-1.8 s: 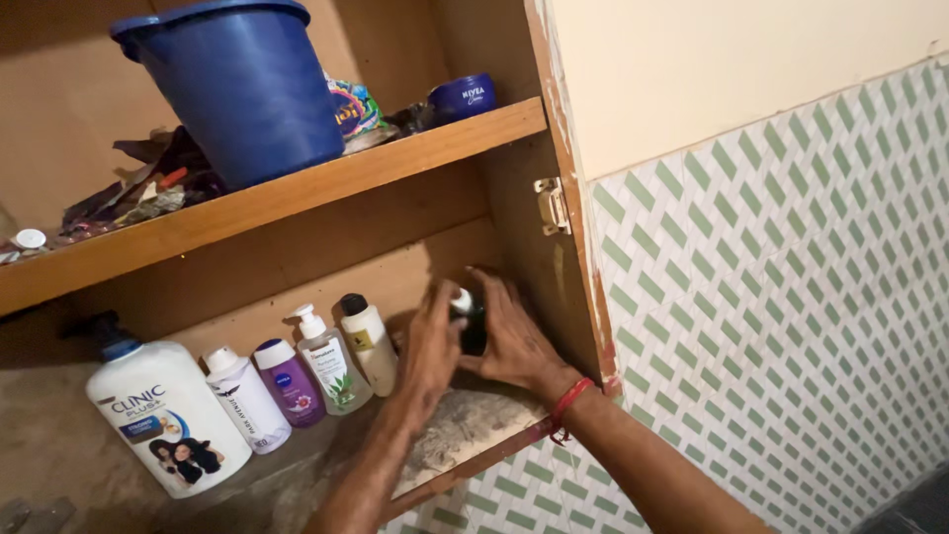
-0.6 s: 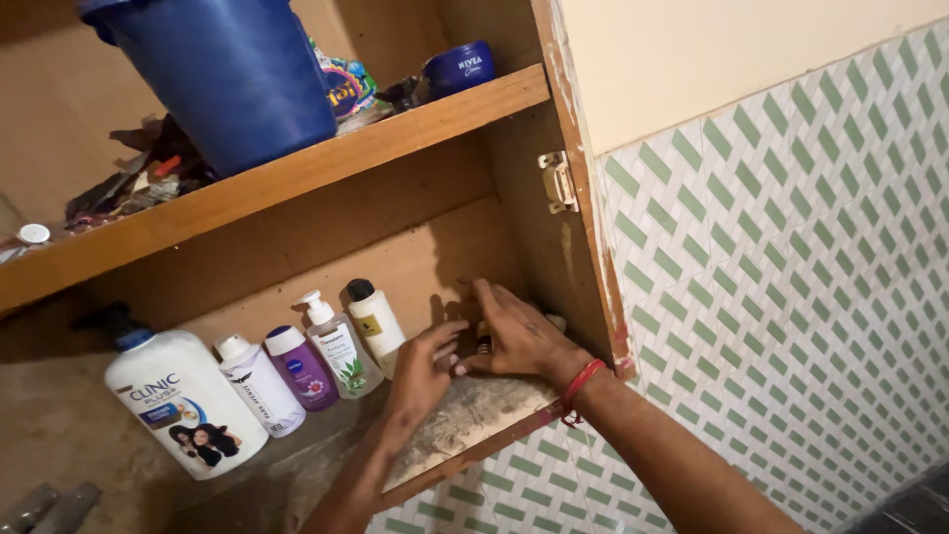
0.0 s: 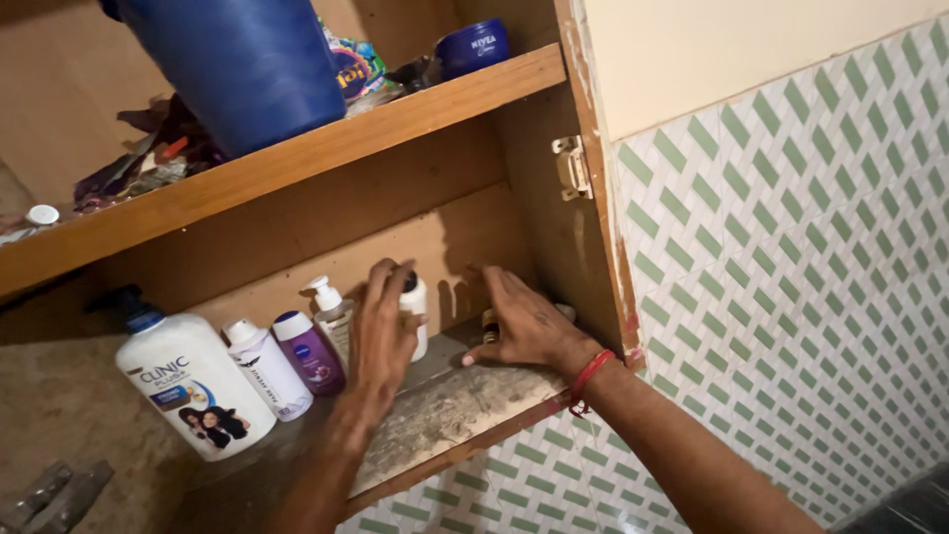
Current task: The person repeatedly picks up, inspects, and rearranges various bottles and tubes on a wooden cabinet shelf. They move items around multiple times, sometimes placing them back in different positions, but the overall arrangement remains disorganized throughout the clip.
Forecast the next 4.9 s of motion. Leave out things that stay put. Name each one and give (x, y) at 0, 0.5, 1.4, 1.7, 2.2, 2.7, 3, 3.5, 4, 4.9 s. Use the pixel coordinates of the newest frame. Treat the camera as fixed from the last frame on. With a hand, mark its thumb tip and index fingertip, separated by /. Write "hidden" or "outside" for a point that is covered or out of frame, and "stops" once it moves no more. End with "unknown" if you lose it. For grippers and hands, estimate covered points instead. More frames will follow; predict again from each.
white Park Avenue spray can: (270, 372) (270, 372) (270, 372) (270, 372) (270, 372) (270, 372) (270, 372) (270, 372) (340, 340) (446, 290)
purple Nivea bottle: (310, 355) (310, 355) (310, 355) (310, 355) (310, 355) (308, 335) (357, 340) (456, 305) (439, 323) (439, 323)
clear Himalaya pump bottle: (337, 323) (337, 323) (389, 320) (456, 309) (483, 322) stops
cream bottle with black cap: (411, 314) (465, 339) (437, 357) stops
left hand: (420, 316)/(409, 265) (472, 344)/(464, 314) (405, 313)/(372, 275) (463, 317)/(463, 298) (410, 318)/(407, 288) (323, 343)/(288, 307) (357, 324)/(353, 310) (456, 307)/(449, 286) (301, 330)/(249, 298) (450, 289)/(432, 260)
right hand: (464, 365)/(481, 267) (465, 394)/(467, 298) (453, 393)/(455, 270) (457, 383)/(461, 262) (458, 384)/(443, 293) (455, 382)/(454, 303) (452, 383)/(449, 291) (460, 373)/(455, 274) (445, 375)/(453, 284) (453, 357)/(451, 257)

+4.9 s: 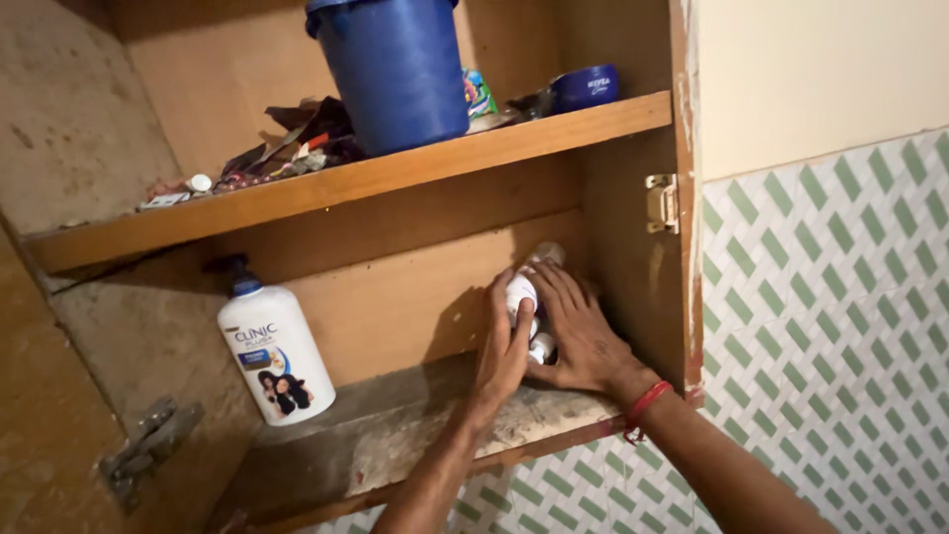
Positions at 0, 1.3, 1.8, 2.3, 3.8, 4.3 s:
large white Clinic Plus pump bottle: (274, 353) (294, 322) (447, 314) (390, 290) (278, 346) (278, 346)
white Park Avenue spray can: (522, 297) (536, 302) (536, 302) (536, 302) (536, 302) (516, 265)
left hand: (525, 297)/(509, 268) (330, 329)/(250, 288) (470, 351)/(435, 278) (425, 310)/(348, 261) (526, 386)/(471, 311) (531, 402)/(487, 323)
right hand: (517, 361)/(531, 267) (508, 367)/(526, 284) (507, 370)/(530, 278) (511, 368)/(531, 279) (522, 358)/(513, 293) (513, 263)/(521, 230)

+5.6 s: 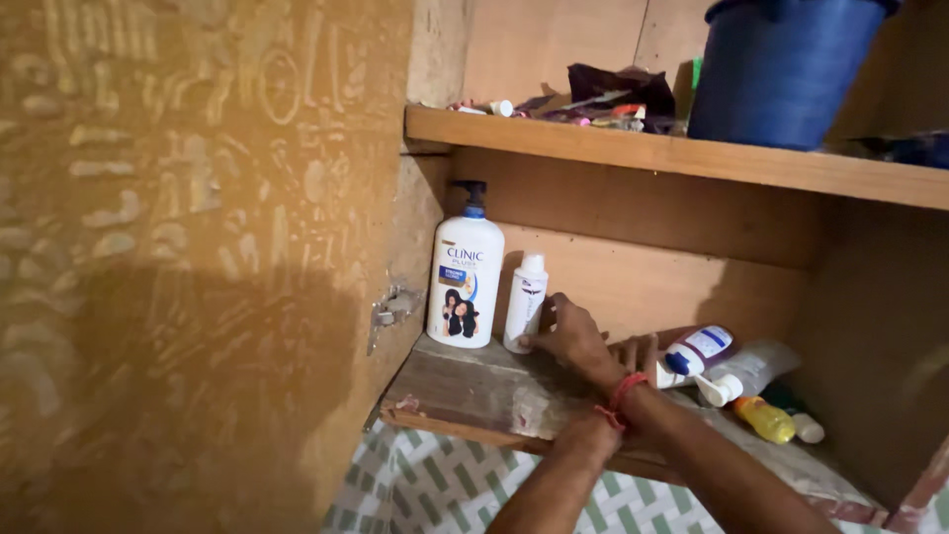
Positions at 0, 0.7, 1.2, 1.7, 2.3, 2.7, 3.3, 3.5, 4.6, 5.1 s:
purple Nivea bottle: (697, 350) (697, 350) (697, 350) (702, 356) (586, 301) (548, 308) stops
clear Himalaya pump bottle: (746, 372) (746, 372) (746, 372) (746, 372) (746, 372) (746, 372) (746, 372) (746, 372) (752, 303) (626, 289)
left hand: (656, 403)/(642, 345) (650, 393)/(629, 333) (663, 406)/(610, 320) (527, 354)/(514, 300) (506, 365)/(518, 312) (510, 371)/(521, 319) (511, 371)/(515, 320) stops
right hand: (525, 341)/(548, 312) (513, 349)/(530, 321) (651, 331)/(645, 303) (695, 374)/(680, 337) (592, 281)/(599, 258) (554, 314)/(558, 285) (562, 333)/(565, 316) (585, 334)/(582, 313) (776, 310)/(770, 290) (639, 270)/(634, 233)

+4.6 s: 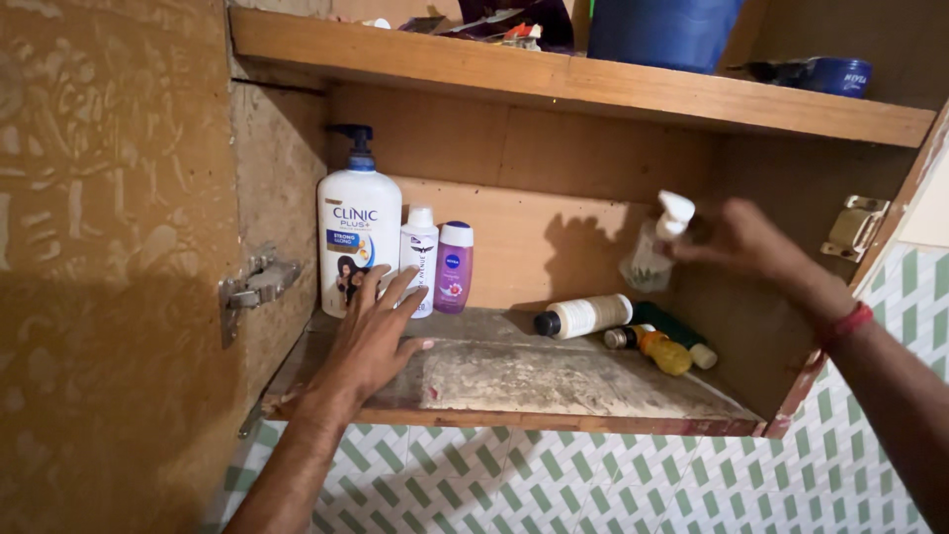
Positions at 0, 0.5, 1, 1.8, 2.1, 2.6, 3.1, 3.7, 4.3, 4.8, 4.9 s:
clear Himalaya pump bottle: (654, 249) (535, 244) (499, 275) stops
cream bottle with black cap: (586, 316) (586, 316) (586, 316) (586, 316) (573, 296) (560, 286) (556, 286) (551, 280) (541, 275) stops
right hand: (675, 254)/(669, 234) (547, 223)/(541, 184) (506, 266)/(516, 224) (561, 335)/(545, 289) (573, 318)/(555, 281) (582, 270)/(570, 270) (554, 314)/(566, 270) (544, 319)/(561, 272) (538, 311)/(560, 272) (649, 334)/(645, 313) (645, 347)/(626, 317)

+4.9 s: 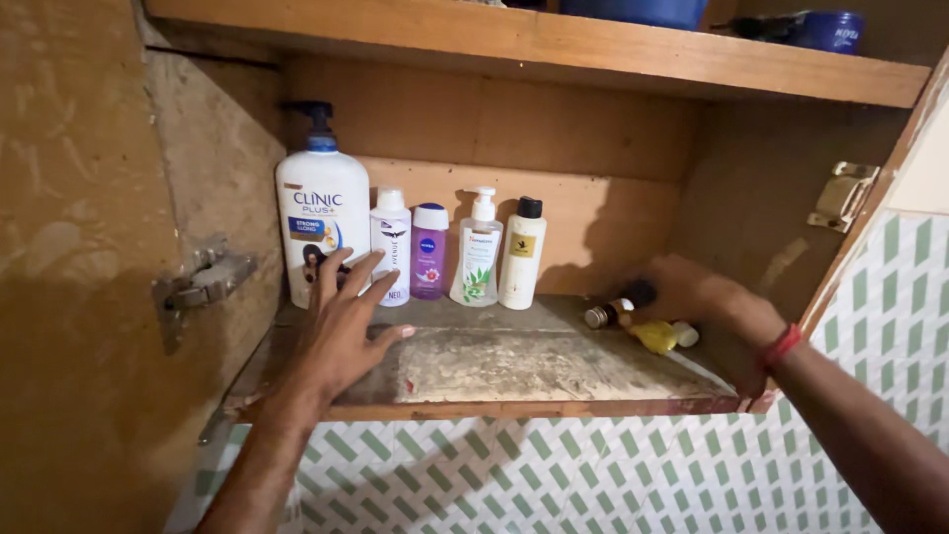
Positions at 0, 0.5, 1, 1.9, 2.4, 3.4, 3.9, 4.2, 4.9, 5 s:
small brown bottle with silver cap: (609, 313) (576, 283) (556, 279) (544, 276) stops
small yellow bottle with orange cap: (654, 335) (654, 335) hidden hidden (648, 330) (571, 285) stops
dark green bottle with white cap: (676, 328) (676, 328) (676, 328) (676, 328) (676, 328) (676, 328) (656, 305) (623, 278) (603, 263) (604, 263)
right hand: (626, 325)/(608, 294) (582, 286)/(575, 263) (559, 294)/(565, 260) (559, 299)/(568, 268) (635, 346)/(642, 308) (576, 305)/(583, 263) (651, 336)/(657, 308) (631, 281)/(645, 254) (600, 282)/(629, 244) (600, 284)/(631, 248)

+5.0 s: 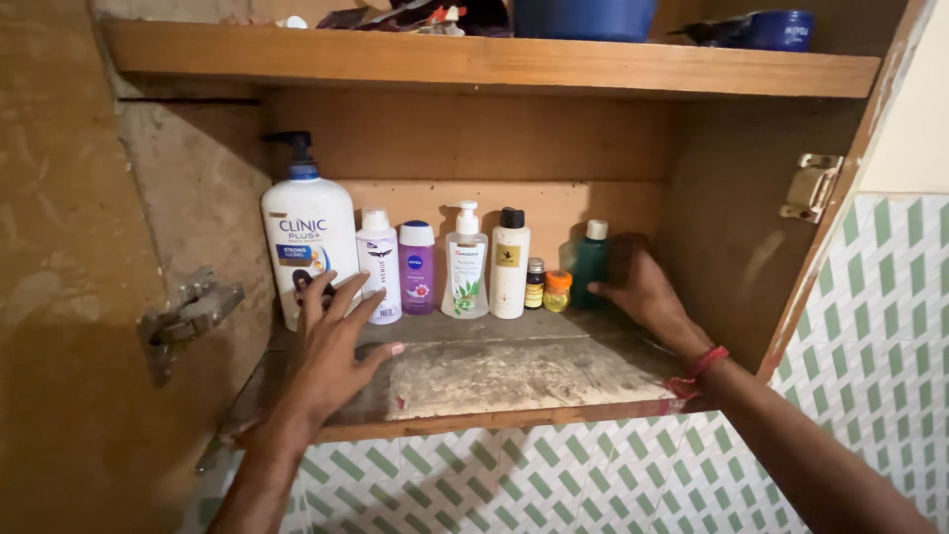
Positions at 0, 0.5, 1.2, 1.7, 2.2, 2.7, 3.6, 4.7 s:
cream bottle with black cap: (509, 264) (509, 264) (509, 264) (509, 264) (509, 264) (509, 264) (509, 264) (594, 265)
small brown bottle with silver cap: (534, 283) (534, 283) (534, 283) (534, 283) (534, 283) (555, 297) (595, 321) (600, 315)
small yellow bottle with orange cap: (556, 291) (556, 291) (569, 289) (580, 288) (603, 306) (628, 325) stops
dark green bottle with white cap: (589, 268) (580, 262) (586, 296) (603, 295) (620, 293) (620, 293) (620, 293) hidden
left hand: (400, 350)/(381, 295) (399, 328)/(388, 281) (574, 309)/(578, 261) (546, 327)/(572, 269) (551, 305)/(578, 269) (534, 298)/(547, 254) (599, 325)/(588, 298) (587, 275)/(566, 241)
right hand: (592, 288)/(620, 250) (660, 219)/(658, 205) (645, 269)/(652, 244) (669, 244)/(648, 244) (649, 269)/(651, 253) (620, 279)/(628, 261) (638, 276)/(638, 258) (616, 282)/(645, 230)

